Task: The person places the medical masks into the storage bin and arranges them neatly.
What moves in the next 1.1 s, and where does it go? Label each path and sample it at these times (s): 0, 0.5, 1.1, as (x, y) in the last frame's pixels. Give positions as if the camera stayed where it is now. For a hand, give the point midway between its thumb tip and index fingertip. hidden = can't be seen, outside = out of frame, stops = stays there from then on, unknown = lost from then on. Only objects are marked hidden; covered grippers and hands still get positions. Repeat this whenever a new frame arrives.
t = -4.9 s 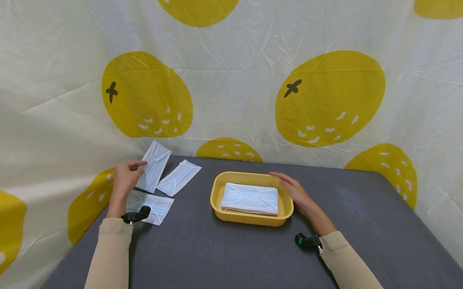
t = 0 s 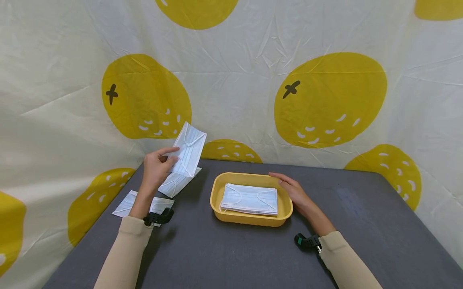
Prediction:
light blue medical mask: (188, 150) (193, 152) (205, 157)
left hand: (181, 153) (186, 154) (197, 158)

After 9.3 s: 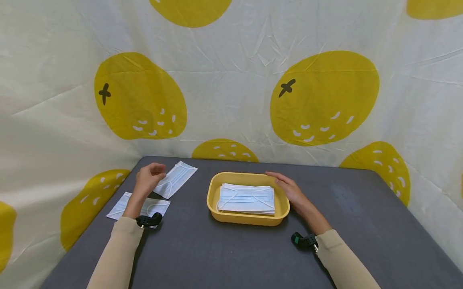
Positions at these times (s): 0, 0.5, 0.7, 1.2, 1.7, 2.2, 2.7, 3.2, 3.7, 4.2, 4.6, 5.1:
light blue medical mask: (175, 179) (175, 179) (175, 179) (174, 178) (174, 179) (173, 177) (178, 173) (180, 169) (184, 166) (188, 163) (190, 160) (196, 164)
left hand: (168, 171) (164, 175) (163, 178) (162, 179) (166, 181) (167, 179) (167, 174) (170, 168) (173, 164) (176, 163) (178, 162) (184, 163)

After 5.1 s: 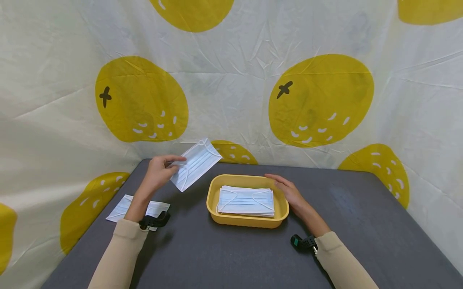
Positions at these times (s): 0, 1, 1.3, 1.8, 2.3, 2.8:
light blue medical mask: (196, 165) (201, 168) (202, 168) (204, 168) (206, 169) (208, 171)
left hand: (184, 164) (189, 166) (190, 166) (193, 167) (195, 168) (197, 169)

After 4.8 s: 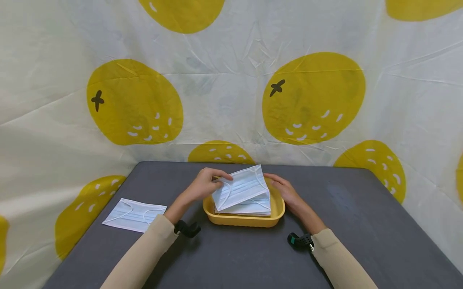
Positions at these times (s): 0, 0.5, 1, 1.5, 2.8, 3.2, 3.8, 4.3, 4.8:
light blue medical mask: (240, 188) (241, 195) stops
left hand: (231, 183) (236, 188) (236, 190) (240, 189) (236, 183) (237, 181) (236, 177) (223, 176) (195, 172)

